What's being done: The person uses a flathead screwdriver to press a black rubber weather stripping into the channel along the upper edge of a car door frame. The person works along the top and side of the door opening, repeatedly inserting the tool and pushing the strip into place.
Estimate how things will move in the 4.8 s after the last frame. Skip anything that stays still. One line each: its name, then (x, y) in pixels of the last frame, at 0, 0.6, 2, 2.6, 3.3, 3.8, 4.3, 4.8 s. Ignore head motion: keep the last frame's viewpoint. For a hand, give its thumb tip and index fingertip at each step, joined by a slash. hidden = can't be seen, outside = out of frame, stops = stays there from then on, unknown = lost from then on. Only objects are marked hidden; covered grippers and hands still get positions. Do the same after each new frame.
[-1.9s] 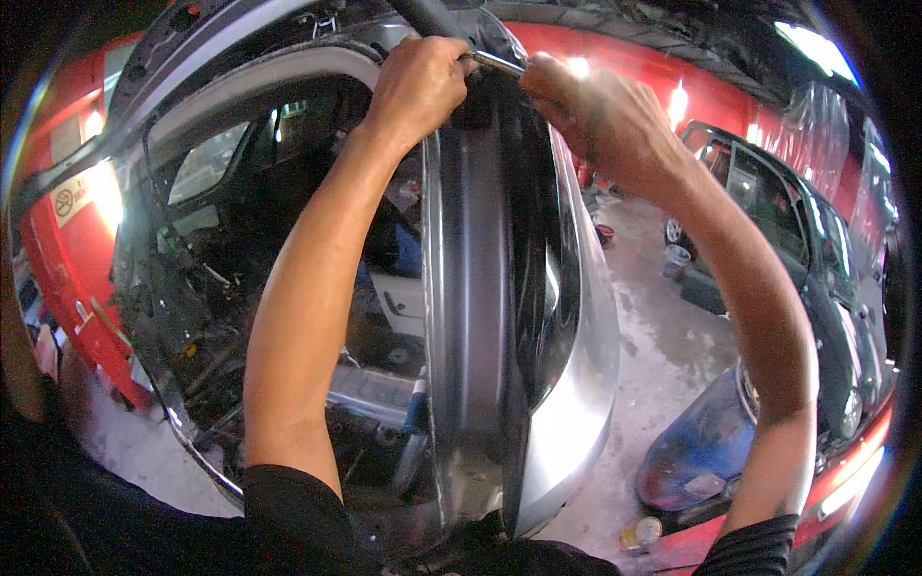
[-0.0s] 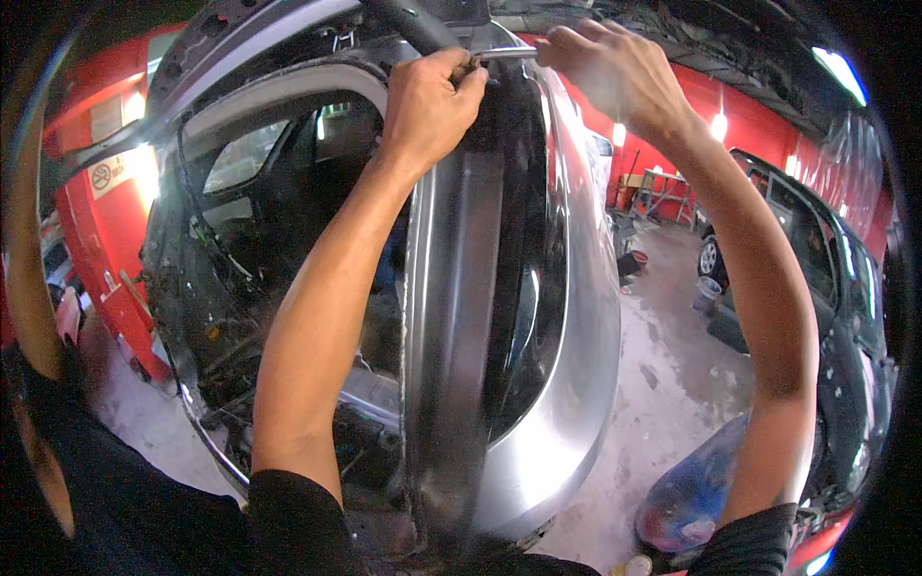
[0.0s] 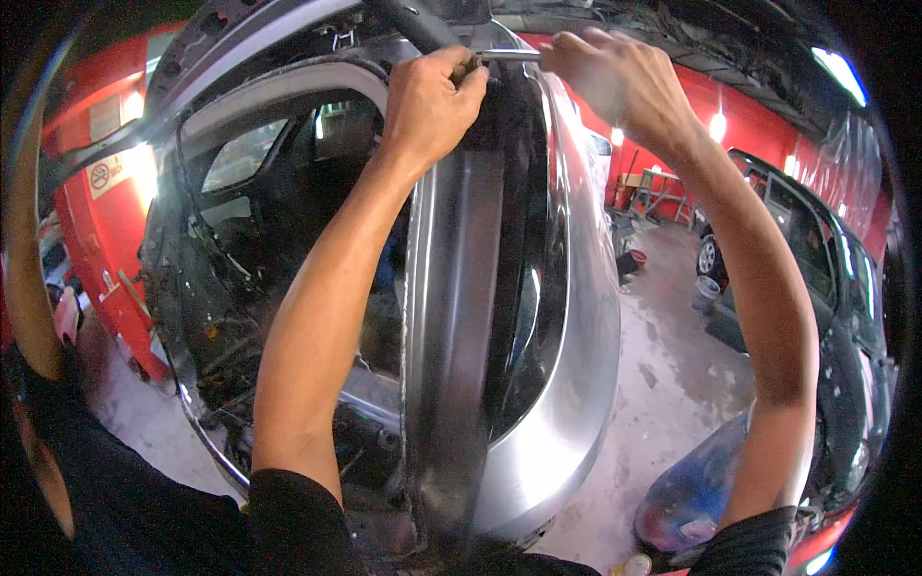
screwdriver with orange handle: (540, 56) (522, 87) (508, 98) (533, 65) (532, 77) (516, 63) (524, 30) (520, 21)
right hand: (554, 68)/(552, 48) (544, 125)/(536, 100) (510, 134)/(509, 126) (554, 84)/(550, 67) (558, 99)/(548, 77) (557, 76)/(541, 57) (528, 20)/outside (539, 13)/(527, 2)

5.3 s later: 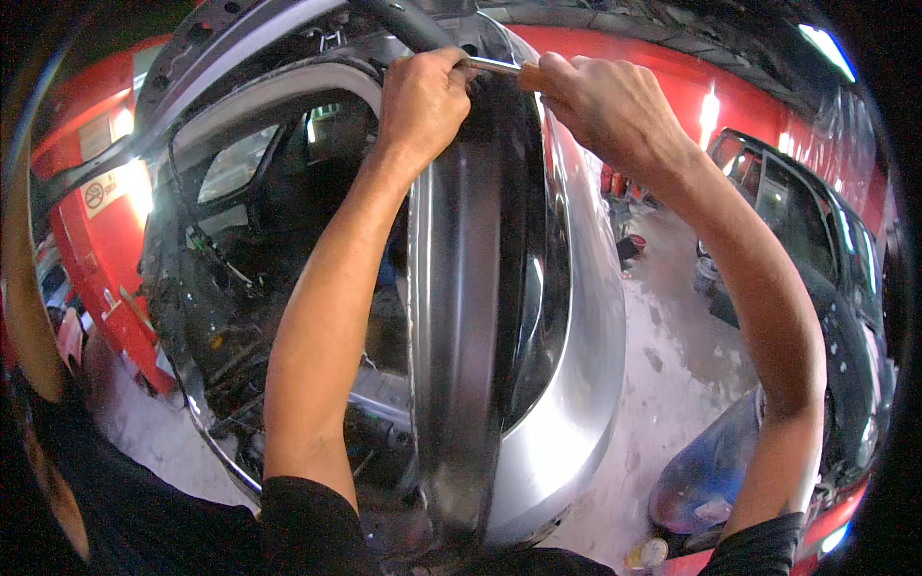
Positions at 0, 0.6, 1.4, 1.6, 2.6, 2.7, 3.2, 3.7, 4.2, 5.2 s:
screwdriver with orange handle: (520, 71) (509, 94) (508, 99) (490, 98) (521, 64) (521, 64) (527, 50) (500, 26) (516, 46) (504, 93)
left hand: (461, 68)/(469, 60) (462, 72)/(474, 62) (468, 76)/(469, 78) (464, 76)/(468, 77) (478, 70)/(473, 70) (477, 68)/(473, 67) (481, 64)/(472, 75) (477, 63)/(468, 70) (467, 64)/(457, 68) (453, 72)/(466, 68)
right hand: (546, 94)/(541, 78) (533, 125)/(525, 114) (528, 139)/(523, 126) (524, 138)/(517, 126) (554, 76)/(535, 48) (561, 70)/(532, 39) (568, 57)/(543, 22) (508, 15)/(500, 1) (543, 56)/(527, 36) (529, 128)/(523, 116)

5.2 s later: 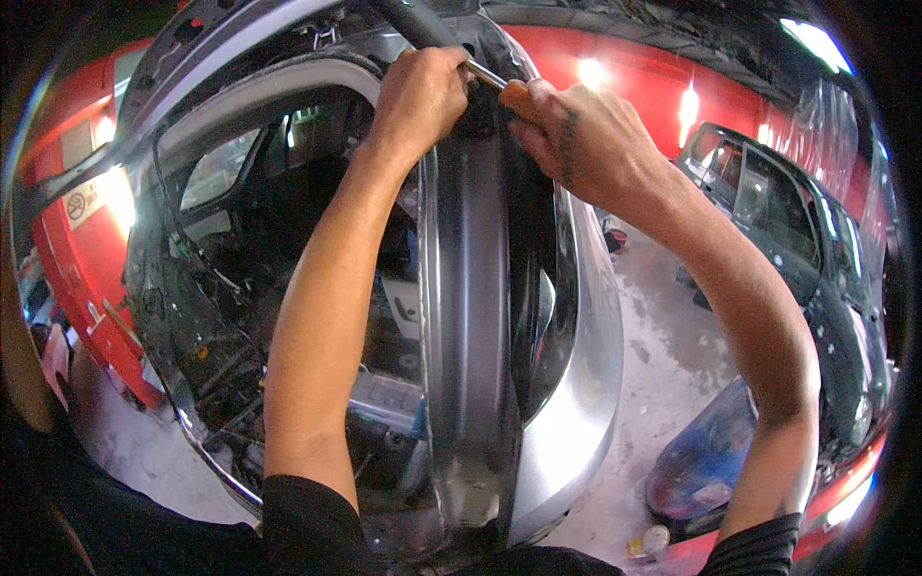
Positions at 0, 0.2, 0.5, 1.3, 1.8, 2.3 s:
screwdriver with orange handle: (506, 89) (514, 88) (521, 60) (497, 24) (520, 49) (516, 85)
left hand: (453, 68)/(465, 65) (459, 73)/(463, 69) (475, 67)/(466, 66) (479, 59)/(466, 66) (465, 63)/(458, 61) (459, 71)/(465, 66)
right hand: (533, 123)/(526, 112) (535, 110)/(533, 100) (546, 70)/(542, 50) (507, 12)/outside (539, 53)/(531, 35) (543, 118)/(537, 98)

